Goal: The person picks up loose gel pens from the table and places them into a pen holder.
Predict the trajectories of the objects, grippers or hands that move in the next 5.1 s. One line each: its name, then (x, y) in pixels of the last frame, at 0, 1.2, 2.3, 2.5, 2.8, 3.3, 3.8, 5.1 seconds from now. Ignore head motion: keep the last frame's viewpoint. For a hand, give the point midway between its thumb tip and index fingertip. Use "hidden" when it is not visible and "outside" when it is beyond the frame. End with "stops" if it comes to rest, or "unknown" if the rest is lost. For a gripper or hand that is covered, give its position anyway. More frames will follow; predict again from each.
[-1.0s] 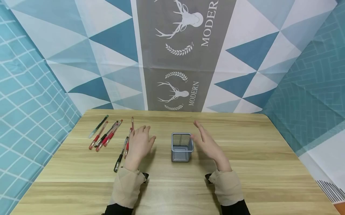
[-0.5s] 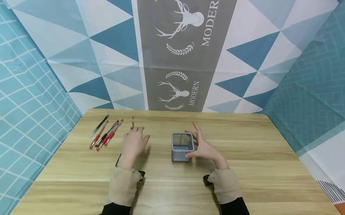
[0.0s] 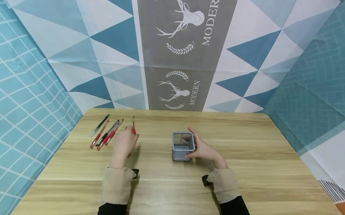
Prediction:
red gel pen: hidden (130, 139) (130, 139) (129, 135) (125, 133) (123, 129) (126, 129) (147, 128)
left hand: (132, 132) (123, 151) (122, 153) (121, 145) (114, 136) (114, 129) (115, 123) (139, 119)

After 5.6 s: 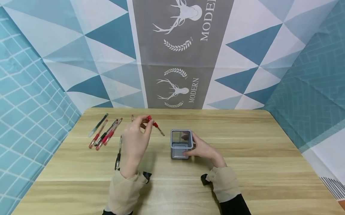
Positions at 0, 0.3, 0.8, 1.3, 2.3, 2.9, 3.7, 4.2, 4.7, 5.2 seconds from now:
red gel pen: (156, 125) (156, 124) (168, 130) (174, 137) (175, 142) (175, 146) stops
left hand: (147, 120) (147, 118) (161, 124) (170, 135) (172, 143) (170, 148) (168, 147) (161, 143) (140, 140) (117, 149)

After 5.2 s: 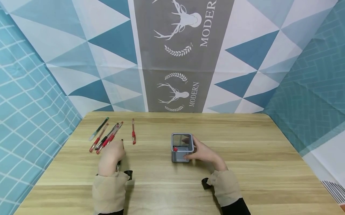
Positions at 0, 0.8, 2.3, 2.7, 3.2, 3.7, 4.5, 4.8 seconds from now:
black gel pen: (120, 158) (120, 153) hidden (124, 151) (124, 148) (124, 145) (128, 145) (128, 144)
left hand: (117, 152) (115, 163) unknown

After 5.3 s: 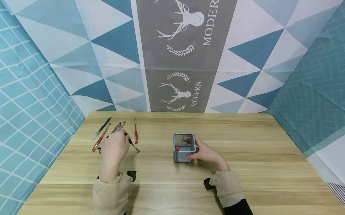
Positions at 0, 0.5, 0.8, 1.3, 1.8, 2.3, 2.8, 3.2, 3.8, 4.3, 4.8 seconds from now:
black gel pen: (131, 143) (132, 142) (135, 141) (138, 140) (144, 135) (152, 130) (160, 127) (168, 132) (175, 140) (178, 145) (181, 150)
left hand: (123, 137) (126, 137) (127, 136) (129, 132) (136, 128) (142, 124) (149, 122) (159, 126) (168, 135) (171, 141) (176, 146)

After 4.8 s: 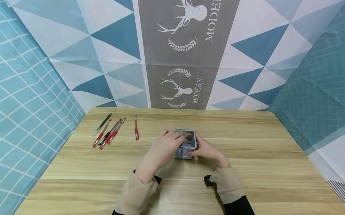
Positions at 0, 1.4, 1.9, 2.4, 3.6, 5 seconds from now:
left hand: (177, 143) (179, 146) (144, 141) (137, 139) (131, 145) (128, 130)

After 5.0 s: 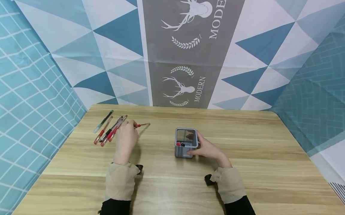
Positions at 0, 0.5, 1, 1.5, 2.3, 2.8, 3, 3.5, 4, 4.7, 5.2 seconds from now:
red gel pen: (140, 125) (143, 126) (148, 122) (157, 121) (174, 128) (178, 134) (179, 135) (179, 138) (179, 139) stops
left hand: (130, 128) (134, 123) (139, 119) (149, 116) (169, 122) (177, 132) (178, 134) (177, 139) (176, 140) (176, 142) (173, 139)

